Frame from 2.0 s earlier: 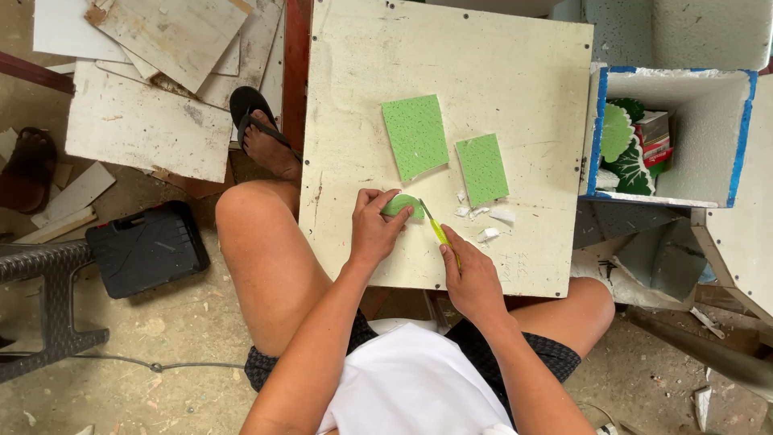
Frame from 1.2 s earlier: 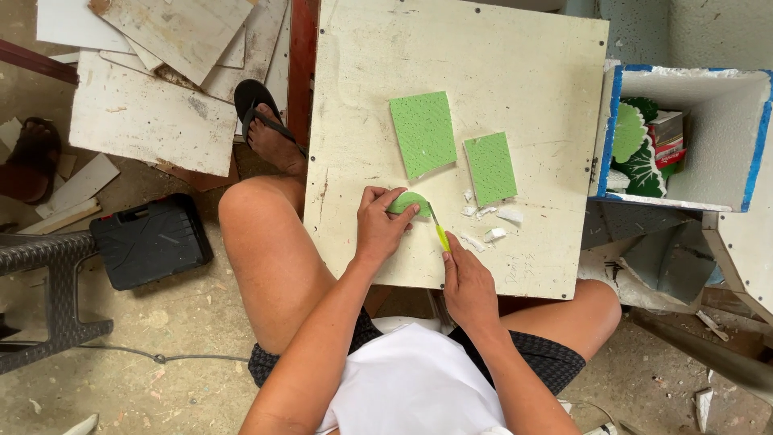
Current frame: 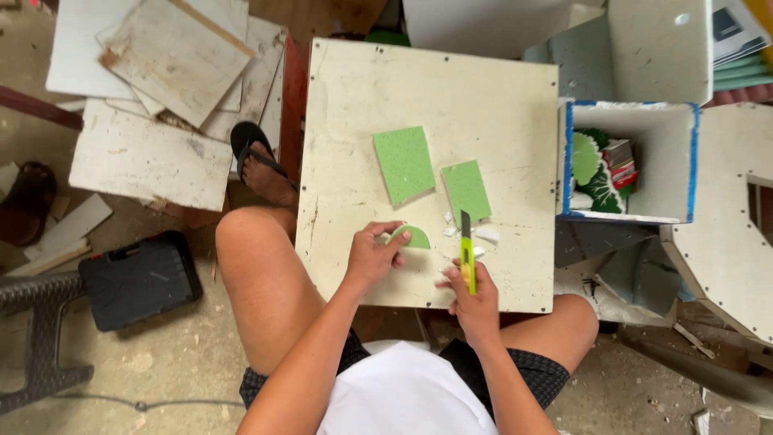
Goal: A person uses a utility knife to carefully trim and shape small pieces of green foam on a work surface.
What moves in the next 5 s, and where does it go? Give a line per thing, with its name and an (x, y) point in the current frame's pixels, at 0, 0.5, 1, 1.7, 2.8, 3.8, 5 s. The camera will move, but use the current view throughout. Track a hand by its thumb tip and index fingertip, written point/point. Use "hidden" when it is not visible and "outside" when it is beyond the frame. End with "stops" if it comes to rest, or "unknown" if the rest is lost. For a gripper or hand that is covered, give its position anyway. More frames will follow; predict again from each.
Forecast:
yellow utility knife: (467, 256) (500, 245) (498, 246) (468, 277) (440, 256) (426, 246) (421, 245)
small half-round green foam piece: (412, 237) (458, 250) (453, 256) (417, 231) (408, 229) stops
left hand: (408, 233)/(406, 226) (441, 297)/(441, 293) (457, 258)/(456, 244) (419, 234)/(410, 218) (407, 236)/(396, 229) (402, 238)/(395, 223) (405, 236)/(399, 223)
right hand: (451, 268)/(453, 263) (476, 262)/(482, 256) (466, 274)/(479, 262) (462, 296)/(458, 280) (443, 275)/(447, 247) (431, 273)/(434, 246) (427, 275)/(429, 249)

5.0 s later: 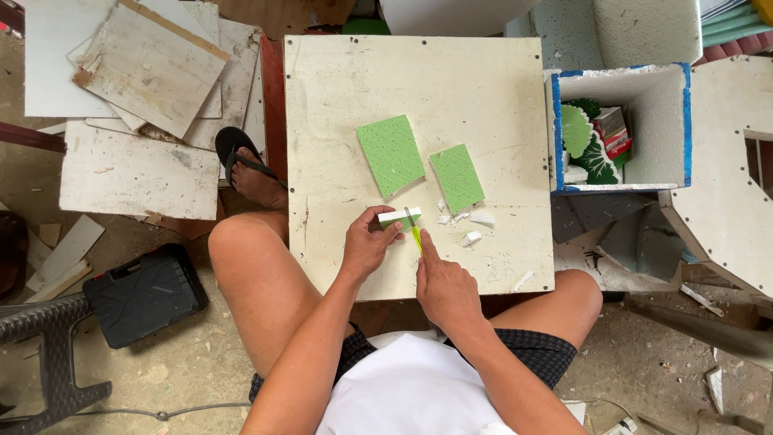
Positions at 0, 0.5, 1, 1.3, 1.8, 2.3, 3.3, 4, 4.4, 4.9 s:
yellow utility knife: (417, 234) (416, 233) (415, 232) (414, 233) (418, 234) (409, 235) (403, 235) (401, 233) (410, 239) (442, 238)
right hand: (425, 264)/(426, 237) (424, 264)/(425, 237) (423, 262)/(425, 235) (423, 262)/(424, 235) (427, 263)/(428, 235) (418, 272)/(419, 239) (412, 277)/(414, 241) (412, 273)/(411, 235) (423, 272)/(422, 241) (448, 262)/(450, 234)

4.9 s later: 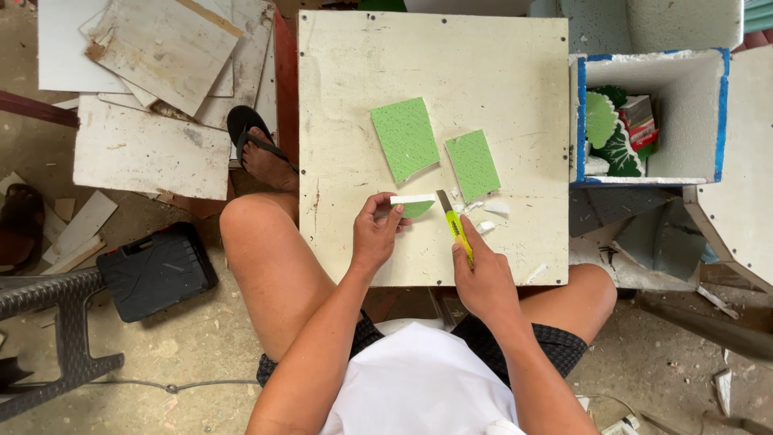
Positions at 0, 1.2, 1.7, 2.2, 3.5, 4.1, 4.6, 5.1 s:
yellow utility knife: (455, 226) (435, 226) stops
right hand: (460, 251)/(464, 222) (440, 249)/(440, 223) (440, 250)/(440, 220) (440, 249)/(441, 220) (438, 254)/(441, 223) (438, 253)/(441, 224) (438, 255)/(439, 224) (443, 250)/(442, 223)

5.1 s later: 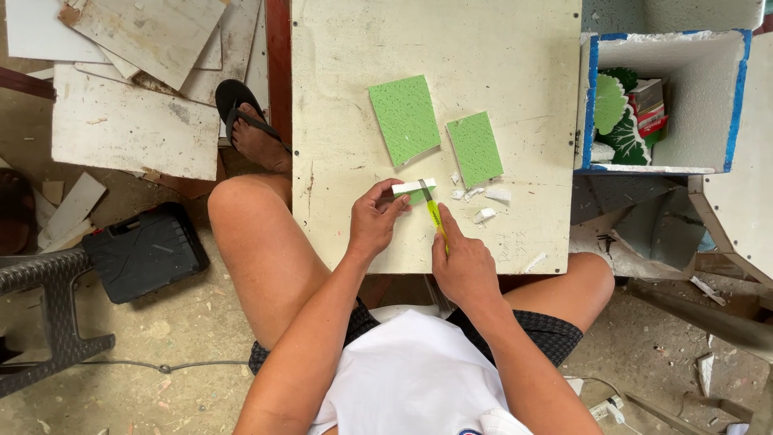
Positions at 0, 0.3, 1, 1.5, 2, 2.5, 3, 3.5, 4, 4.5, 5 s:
yellow utility knife: (434, 211) (433, 209) (416, 209) (415, 209) (413, 204) (429, 214) (471, 226) (453, 231) (434, 220) stops
small half-round green foam piece: (414, 191) (414, 191) (416, 187) (417, 187) (418, 187) (430, 198) (409, 198) (412, 194) stops
left hand: (409, 197)/(404, 183) (407, 196)/(403, 183) (403, 195)/(401, 183) (405, 195)/(398, 183) (404, 197)/(398, 187) (415, 201)/(412, 190) (395, 183)/(391, 167) (420, 212)/(406, 192) (418, 208)/(412, 190) stops
right hand: (442, 239)/(441, 210) (442, 239)/(442, 208) (426, 244)/(427, 210) (425, 243)/(427, 211) (424, 243)/(425, 209) (441, 244)/(443, 213) (476, 248)/(479, 232) (457, 248)/(456, 226) (441, 239)/(438, 215) (435, 234)/(433, 209) (433, 236)/(431, 210)

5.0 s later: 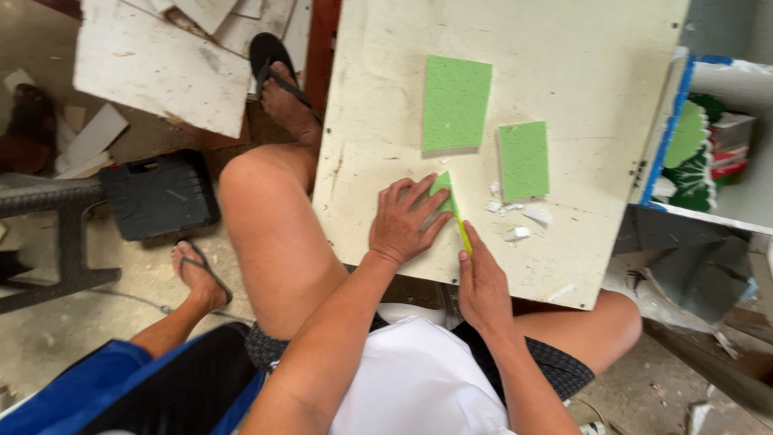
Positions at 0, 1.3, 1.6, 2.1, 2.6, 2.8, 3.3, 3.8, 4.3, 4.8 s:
right hand: (461, 251)/(463, 221) (465, 251)/(472, 218) (465, 253)/(472, 217) (465, 253)/(470, 221) (472, 258)/(474, 226) (471, 261)/(474, 228) (474, 259)/(477, 227) (467, 256)/(472, 225) stops

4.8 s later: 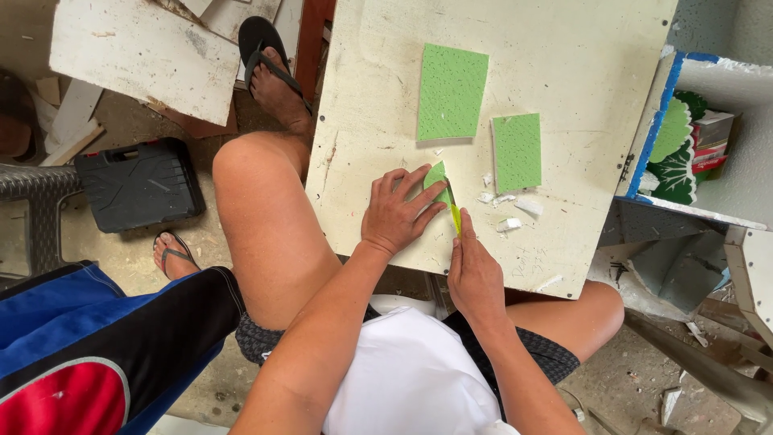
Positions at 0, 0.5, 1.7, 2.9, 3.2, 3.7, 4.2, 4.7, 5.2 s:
yellow utility knife: (455, 215) (454, 212) (456, 206) (447, 199) (446, 200) (445, 199) (467, 226) (440, 229) (445, 229)
left hand: (444, 204)/(446, 184) (444, 204)/(442, 184) (447, 205)/(434, 187) (434, 188)/(425, 173) (434, 188)/(426, 173) (434, 189)/(424, 173) (434, 183)/(423, 168) stops
right hand: (459, 244)/(463, 212) (457, 244)/(461, 212) (466, 230)/(467, 207) (454, 247)/(456, 205) (455, 248)/(457, 204) (455, 247)/(456, 204) (480, 249)/(473, 234) (449, 237)/(437, 230) (455, 235)/(440, 226)

